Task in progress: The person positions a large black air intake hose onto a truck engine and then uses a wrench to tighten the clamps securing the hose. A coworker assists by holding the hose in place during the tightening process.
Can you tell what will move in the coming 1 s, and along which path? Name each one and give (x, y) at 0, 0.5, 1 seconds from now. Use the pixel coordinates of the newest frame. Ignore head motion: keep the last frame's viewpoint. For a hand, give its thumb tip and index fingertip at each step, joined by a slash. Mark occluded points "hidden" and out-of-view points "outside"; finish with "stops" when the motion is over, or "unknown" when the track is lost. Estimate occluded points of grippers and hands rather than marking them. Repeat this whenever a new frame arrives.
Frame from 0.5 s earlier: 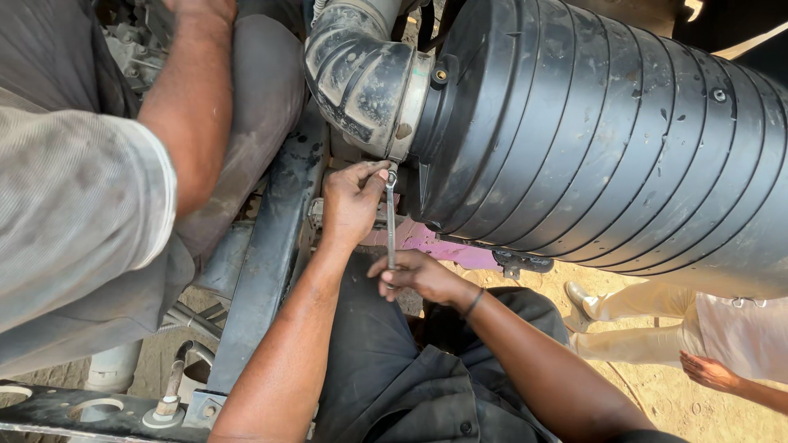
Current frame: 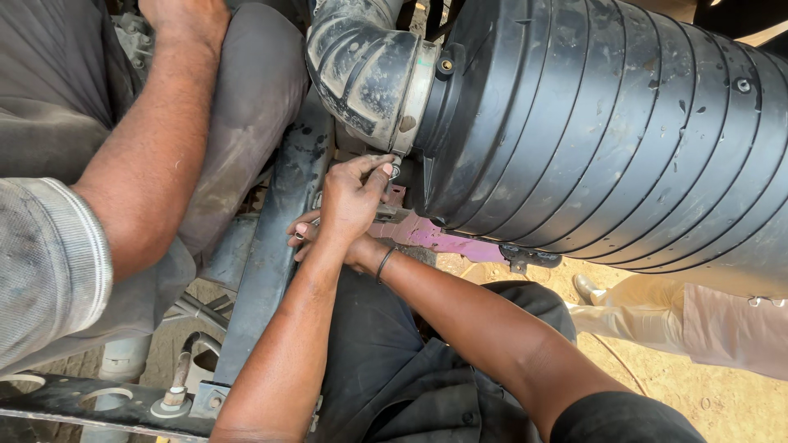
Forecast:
silver combination wrench: (346, 204) (410, 216) (363, 211)
right hand: (300, 232)/(291, 237) (415, 267)/(409, 272) (322, 250)/(311, 249)

